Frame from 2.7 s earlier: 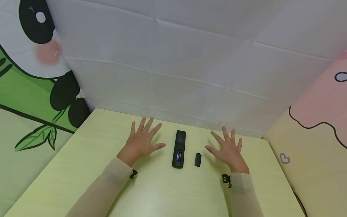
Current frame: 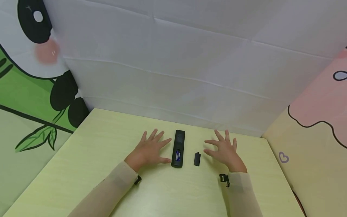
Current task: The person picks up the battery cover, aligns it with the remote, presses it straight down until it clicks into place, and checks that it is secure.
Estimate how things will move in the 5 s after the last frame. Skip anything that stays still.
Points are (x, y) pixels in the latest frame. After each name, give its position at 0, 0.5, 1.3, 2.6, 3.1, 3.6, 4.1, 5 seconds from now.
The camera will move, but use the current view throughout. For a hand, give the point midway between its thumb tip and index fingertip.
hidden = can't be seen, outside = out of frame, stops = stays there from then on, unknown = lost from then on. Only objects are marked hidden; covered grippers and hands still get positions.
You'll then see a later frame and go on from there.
right hand: (199, 146) (198, 147) (196, 149) (193, 154) stops

